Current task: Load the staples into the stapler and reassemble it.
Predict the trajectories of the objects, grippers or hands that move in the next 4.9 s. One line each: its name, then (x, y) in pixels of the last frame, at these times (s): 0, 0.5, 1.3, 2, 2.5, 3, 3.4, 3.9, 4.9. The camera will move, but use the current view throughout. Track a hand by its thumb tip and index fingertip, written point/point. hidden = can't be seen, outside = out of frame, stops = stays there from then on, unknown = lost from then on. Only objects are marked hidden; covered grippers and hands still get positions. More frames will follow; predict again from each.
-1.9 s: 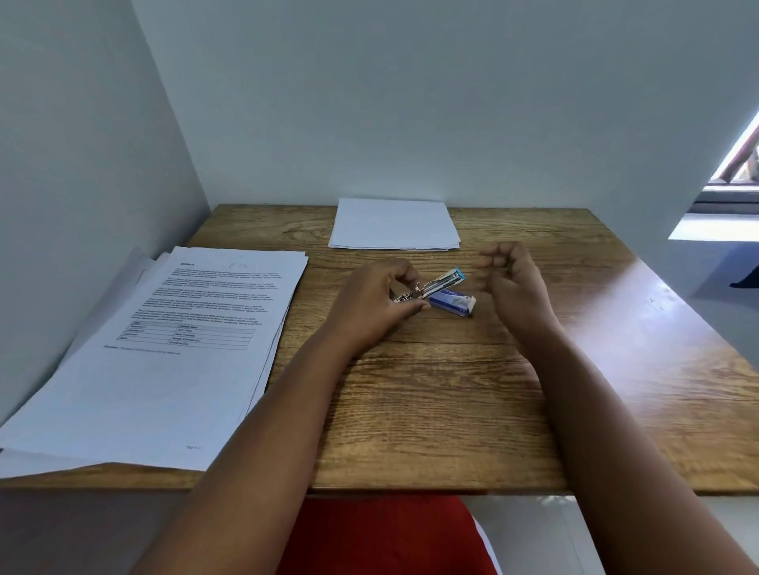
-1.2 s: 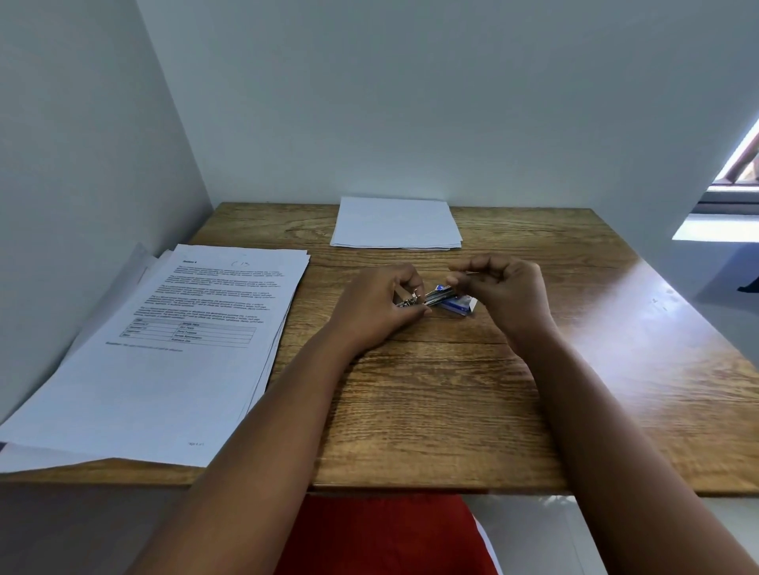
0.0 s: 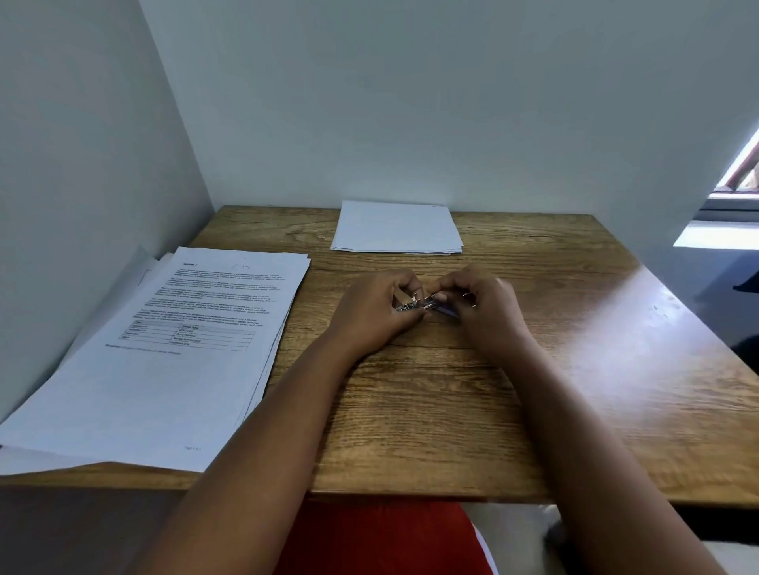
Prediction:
small blue-tipped metal stapler: (423, 303) (423, 303) (422, 304) (416, 306) (426, 303) (425, 303) (420, 305) (430, 302) (406, 297)
left hand: (427, 312)/(420, 304) (430, 313)/(418, 303) (430, 313)/(418, 303) (431, 314)/(421, 304) (432, 314)/(422, 304) (431, 314)/(421, 304) (430, 313)/(418, 305) (432, 314)/(420, 302) (412, 301)/(410, 282)
right hand: (442, 296)/(429, 288) (453, 294)/(437, 291) (455, 292)/(437, 293) (466, 303)/(433, 299) (478, 290)/(453, 286) (477, 293)/(452, 289) (457, 301)/(431, 302) (480, 291)/(455, 288) (442, 284)/(442, 266)

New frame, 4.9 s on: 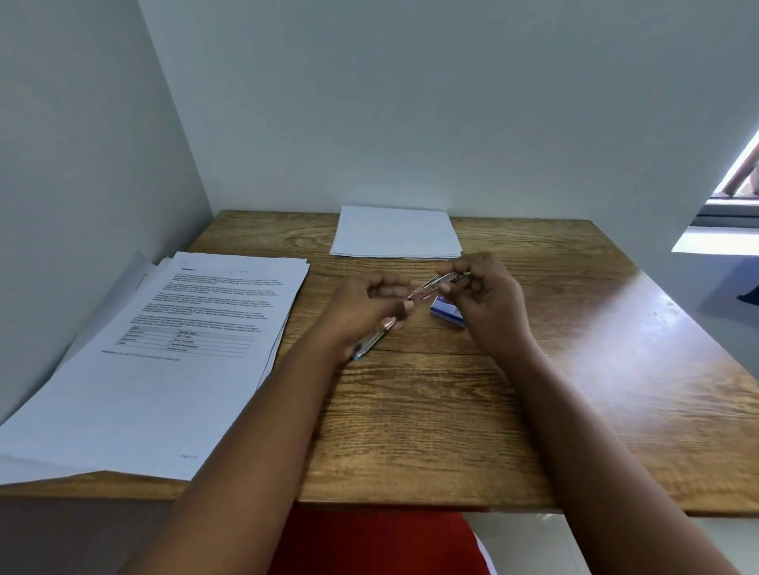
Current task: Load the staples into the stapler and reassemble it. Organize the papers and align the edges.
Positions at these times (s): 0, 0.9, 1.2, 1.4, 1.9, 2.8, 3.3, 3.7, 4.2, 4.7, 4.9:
small blue-tipped metal stapler: (407, 303) (409, 284) (419, 299) (420, 322) (428, 333) (390, 347) stops
printed white paper sheet: (171, 356) (171, 356) (171, 356) (171, 356) (171, 356) (171, 356) (194, 353) (190, 353) (257, 304) (365, 291) (364, 306)
small blue staple box: (448, 311) (448, 311) (450, 310) (451, 309) (457, 308) (484, 307) (484, 307) (484, 307) (484, 307) hidden hidden
left hand: (411, 306)/(410, 287) (422, 292)/(416, 266) (430, 315)/(420, 282) (435, 338)/(436, 305) (443, 342)/(438, 308) (356, 277)/(351, 268) (213, 325)/(181, 283) (215, 323)/(189, 273) (236, 266)/(201, 248) (309, 278)/(306, 278) (304, 283)/(308, 278)
right hand: (442, 290)/(442, 272) (438, 290)/(446, 275) (422, 307)/(434, 284) (444, 274)/(445, 283) (452, 309)/(445, 295) (364, 280)/(373, 253) (248, 322)/(275, 277) (246, 326)/(242, 282) (318, 278)/(340, 224) (422, 283)/(420, 265) (421, 296)/(418, 283)

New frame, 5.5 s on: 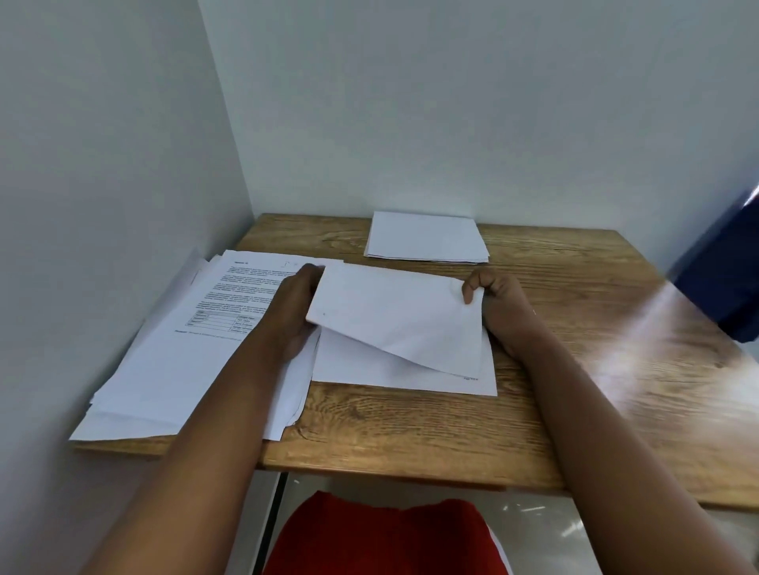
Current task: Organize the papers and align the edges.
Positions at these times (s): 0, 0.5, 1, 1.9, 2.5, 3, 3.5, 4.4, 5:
printed white paper sheet: (401, 324) (401, 327) (397, 316) (396, 318) (394, 317) (395, 319) (395, 319) (405, 331) (413, 342)
left hand: (325, 270)/(345, 282) (348, 292)/(349, 282) (343, 287)/(339, 270) (342, 290)/(342, 272) (341, 289)/(341, 270) (342, 287)/(341, 271) (338, 282)/(317, 257) (438, 277)/(429, 283) (449, 287)/(435, 291)
right hand: (481, 311)/(467, 305) (477, 306)/(460, 304) (455, 298)/(478, 261) (454, 303)/(472, 264) (453, 316)/(456, 283) (455, 300)/(452, 282) (454, 307)/(452, 280) (448, 314)/(446, 288) (455, 286)/(457, 290)

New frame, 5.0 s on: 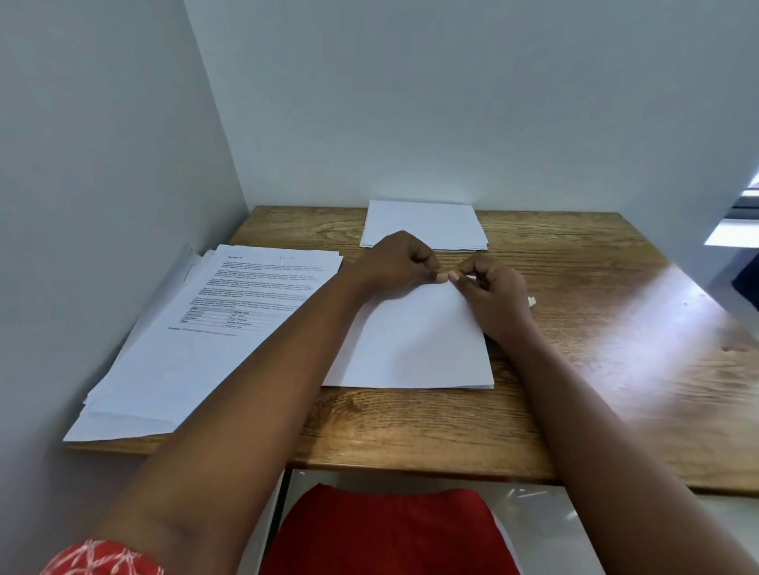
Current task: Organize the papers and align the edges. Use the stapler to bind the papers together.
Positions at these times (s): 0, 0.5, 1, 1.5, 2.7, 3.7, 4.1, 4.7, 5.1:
small blue-tipped metal stapler: (474, 327) (474, 327) (474, 327) (474, 327) (474, 327) (474, 327) (448, 304) (421, 311) (418, 309)
printed white paper sheet: (409, 333) (403, 329) (404, 330) (378, 256) (448, 208) (391, 230) (406, 272) (395, 242) (399, 243)
left hand: (446, 276)/(432, 280) (411, 277)/(381, 281) (342, 279)/(338, 279) (351, 142)/(354, 148) (410, 295)/(387, 249) (387, 296)/(351, 247) (382, 301)/(358, 254) (381, 277)/(362, 235) (389, 274)/(367, 231)
right hand: (452, 274)/(455, 279) (460, 273)/(459, 280) (457, 274)/(462, 286) (479, 244)/(477, 247) (432, 283)/(442, 254) (437, 319)/(439, 282) (449, 321)/(452, 290) (420, 302)/(408, 299) (414, 302)/(404, 293)

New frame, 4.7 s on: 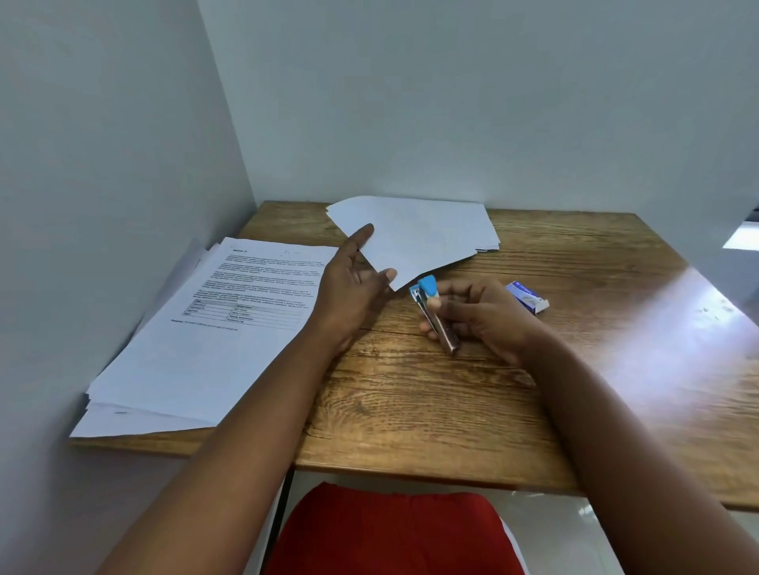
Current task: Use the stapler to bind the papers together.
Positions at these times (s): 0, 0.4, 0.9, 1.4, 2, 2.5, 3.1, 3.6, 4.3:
small blue-tipped metal stapler: (434, 313) (432, 311) (434, 310) (434, 308) (487, 278) (506, 264) (542, 250) (548, 254) (527, 261)
printed white paper sheet: (406, 239) (410, 241) (409, 237) (408, 236) (415, 235) (435, 261) (440, 252) (440, 261) (428, 242)
left hand: (390, 275)/(372, 232) (399, 273)/(377, 229) (405, 277)/(383, 226) (409, 273)/(383, 222) (408, 283)/(389, 227) (397, 263)/(395, 254) (384, 255)/(381, 267) (399, 270)/(384, 257) (406, 282)/(398, 240)
right hand: (431, 302)/(418, 298) (425, 302)/(414, 293) (428, 301)/(421, 291) (425, 301)/(424, 290) (468, 286)/(469, 242) (481, 272)/(494, 256) (524, 243)/(533, 223) (527, 246)/(537, 237) (500, 255)/(514, 244)

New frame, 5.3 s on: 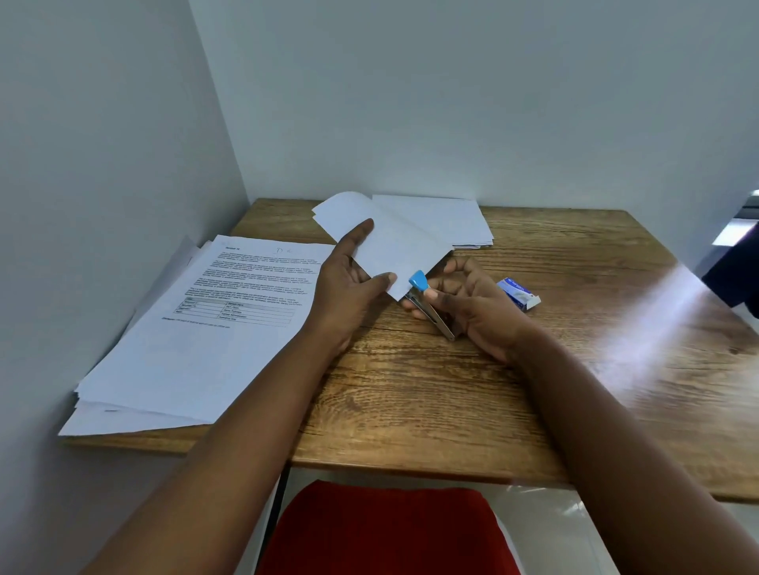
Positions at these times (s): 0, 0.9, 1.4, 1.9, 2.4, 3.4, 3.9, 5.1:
small blue-tipped metal stapler: (432, 306) (433, 307) (488, 287) (529, 281) (519, 281) (492, 277) (438, 302) (432, 294)
printed white paper sheet: (389, 241) (391, 241) (426, 231) (464, 246) (448, 254) (437, 228) (374, 228) (384, 227)
left hand: (391, 275)/(370, 222) (396, 276)/(374, 221) (393, 270)/(388, 223) (401, 290)/(403, 239) (387, 260)/(392, 274) (391, 270)/(382, 247) (385, 271)/(370, 240) (404, 273)/(395, 226)
right hand: (425, 294)/(436, 268) (422, 294)/(452, 269) (484, 240)/(488, 231) (505, 254)/(541, 242) (527, 222)/(538, 241) (485, 260)/(496, 223) (417, 285)/(413, 277) (432, 280)/(452, 265)

